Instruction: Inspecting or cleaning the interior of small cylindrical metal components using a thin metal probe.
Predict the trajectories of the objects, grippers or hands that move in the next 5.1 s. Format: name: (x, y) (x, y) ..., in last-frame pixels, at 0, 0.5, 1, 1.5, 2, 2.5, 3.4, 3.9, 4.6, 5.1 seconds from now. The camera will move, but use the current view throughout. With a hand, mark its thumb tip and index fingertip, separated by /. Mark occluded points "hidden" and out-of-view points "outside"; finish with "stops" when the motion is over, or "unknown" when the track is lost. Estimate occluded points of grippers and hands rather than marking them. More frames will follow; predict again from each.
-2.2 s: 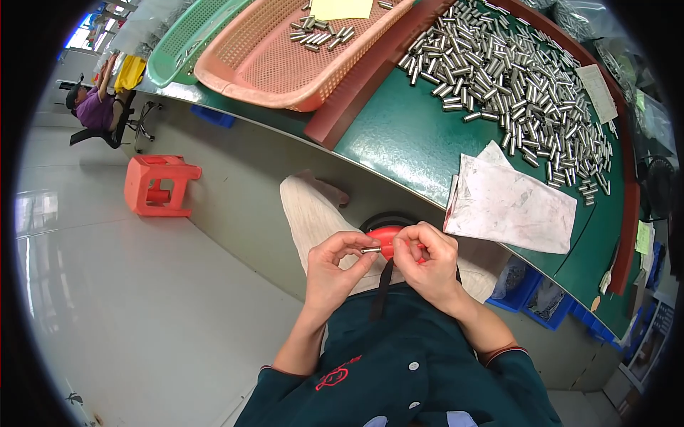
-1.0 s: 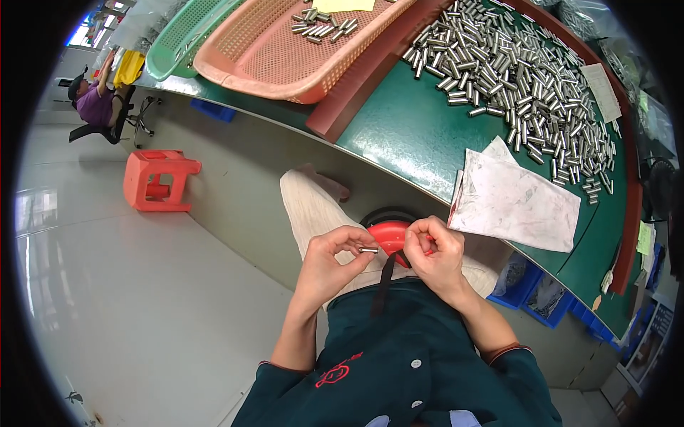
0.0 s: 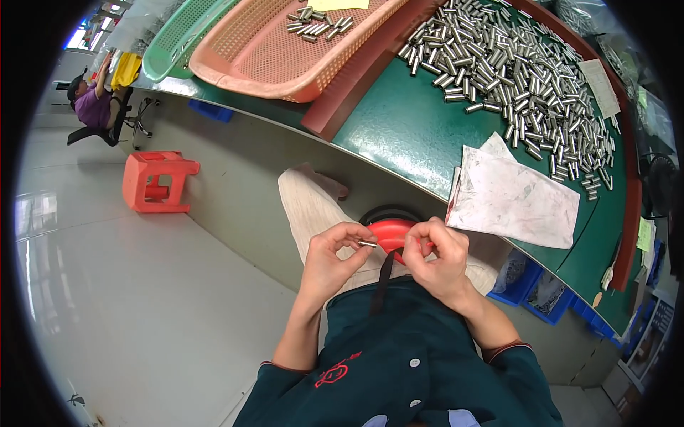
small metal cylinder: (367, 243) (363, 233) (365, 203) (354, 201) hidden hidden (320, 121) hidden hidden hidden
thin metal probe with red handle: (430, 247) (434, 255) (580, 333) hidden hidden hidden hidden (639, 218) (583, 246) (584, 239)
left hand: (365, 249)/(367, 235) (355, 232)/(354, 226) (344, 197)/(353, 200) (339, 201)/(344, 201) (323, 210)/(323, 213) (359, 211)/(356, 211) (300, 143)/(303, 129) (279, 37)/(280, 31) (291, 54)/(300, 52) (295, 57)/(302, 54)
right hand: (409, 239)/(413, 239) (410, 245)/(413, 247) (565, 292)/(570, 296) (634, 80)/(633, 83) (619, 68)/(619, 66) (619, 67)/(618, 66) unknown

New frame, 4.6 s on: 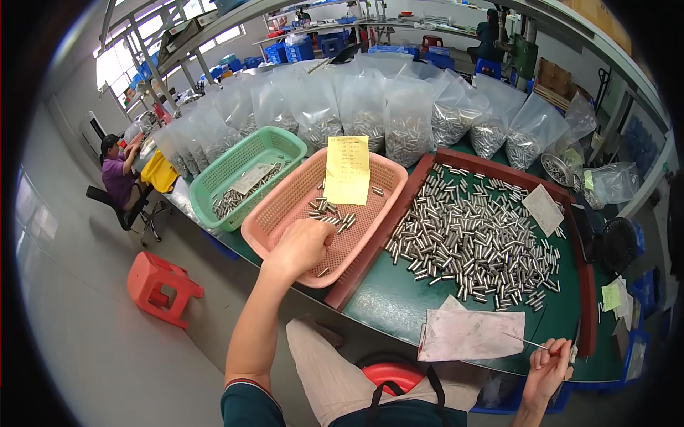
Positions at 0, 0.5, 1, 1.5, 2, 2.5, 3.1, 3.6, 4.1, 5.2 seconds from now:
thin metal probe with red handle: (531, 343) (529, 338) (535, 334) (529, 337) (527, 338) (527, 338) (526, 337) (512, 342) stops
left hand: (315, 245)/(320, 244) (316, 247)/(321, 246) (314, 237)/(317, 235) (316, 242)/(315, 239) (312, 242)/(315, 238) (317, 242)/(317, 238) (319, 243)/(315, 240) (308, 244)/(305, 242) (307, 241)/(305, 238) (303, 238)/(302, 236)
right hand: (568, 341)/(552, 354) (526, 352)/(521, 348) (528, 350)/(525, 344) (524, 353)/(520, 346) (523, 353)/(519, 347) (519, 354)/(518, 347) (520, 355)/(518, 347) (509, 356)/(511, 348) stops

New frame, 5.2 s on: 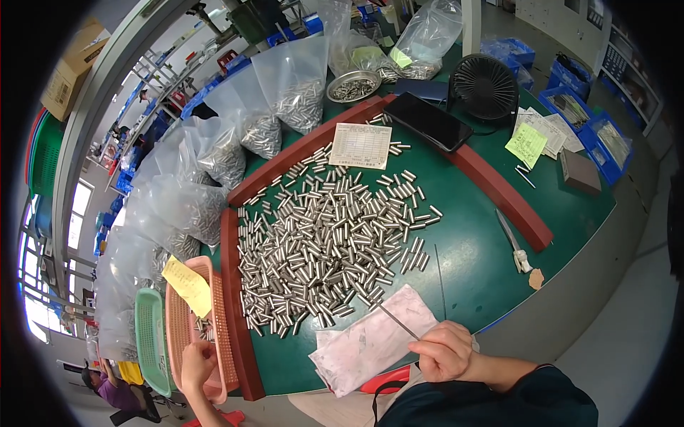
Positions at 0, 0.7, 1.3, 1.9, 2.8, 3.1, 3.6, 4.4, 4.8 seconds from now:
thin metal probe with red handle: (408, 330) (408, 325) (415, 323) (423, 321) (337, 425) (339, 424) stops
small metal cylinder: (322, 319) (322, 319) (322, 319) (322, 317) (319, 410) (320, 407) (322, 406) (324, 403) (330, 401)
left hand: (210, 357)/(209, 355) (239, 367)/(236, 367) (291, 337)/(289, 337) (323, 323)/(315, 324) (320, 415)/(318, 411) (322, 412)/(320, 409) unknown

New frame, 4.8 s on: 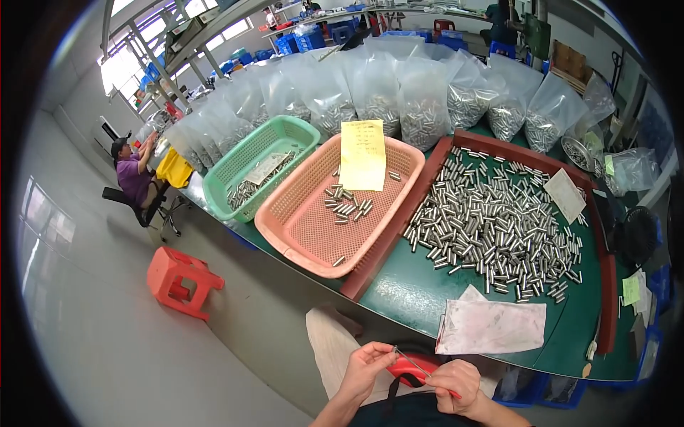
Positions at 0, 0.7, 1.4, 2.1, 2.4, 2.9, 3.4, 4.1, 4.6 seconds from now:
right hand: (430, 385)/(427, 381) (423, 380)/(422, 372) (424, 379)/(428, 373) (426, 379)/(434, 372) (428, 378)/(436, 370) (420, 379)/(430, 369) (421, 379)/(425, 371) (429, 376)/(432, 370) (430, 377)/(434, 371)

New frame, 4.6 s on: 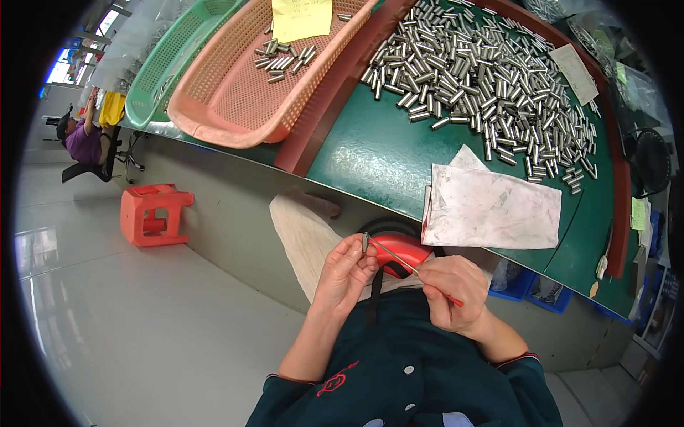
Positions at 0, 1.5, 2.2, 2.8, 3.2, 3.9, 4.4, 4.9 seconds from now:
thin metal probe with red handle: (416, 272) (416, 283) (411, 279) (407, 281) (423, 285) (413, 288) (406, 286) (405, 287)
small metal cylinder: (364, 242) (355, 233) (364, 245) (361, 242) (359, 245) (371, 253) (365, 248) (360, 247)
left hand: (353, 244)/(361, 239) (346, 241)/(347, 232) (353, 251)/(355, 242) (352, 248)/(354, 239) (353, 250)/(350, 241) (365, 260)/(359, 252) (359, 256)/(354, 248) (355, 254)/(350, 249)
right hand: (418, 282)/(422, 276) (414, 305)/(423, 291) (408, 292)/(416, 280) (406, 294)/(411, 282) (418, 308)/(429, 291) (401, 300)/(411, 284) (401, 301)/(406, 291) (399, 309)/(408, 295)

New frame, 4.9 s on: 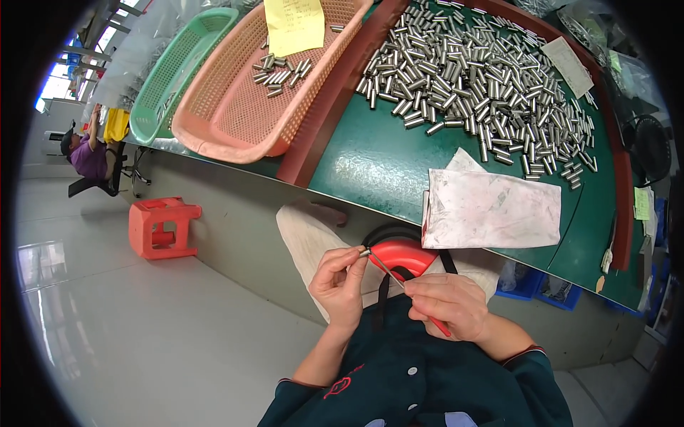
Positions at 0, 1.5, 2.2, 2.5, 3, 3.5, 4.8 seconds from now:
thin metal probe with red handle: (408, 290) (507, 284) (542, 226) (539, 228) (537, 232) (538, 228) (542, 219)
small metal cylinder: (364, 253) (358, 254) (449, 184) (448, 192) (447, 204) (333, 233) (345, 233)
left hand: (360, 260)/(354, 256) (349, 260)/(349, 253) (445, 188)/(445, 184) (437, 209)/(437, 201) (440, 205)/(435, 198) (318, 238)/(323, 228) (340, 243)/(338, 239)
right hand: (403, 312)/(411, 298) (508, 294)/(521, 283) (566, 236)/(565, 227) (563, 236)/(562, 230) (558, 237)/(559, 231) (566, 237)/(564, 228) (575, 233)/(567, 221)

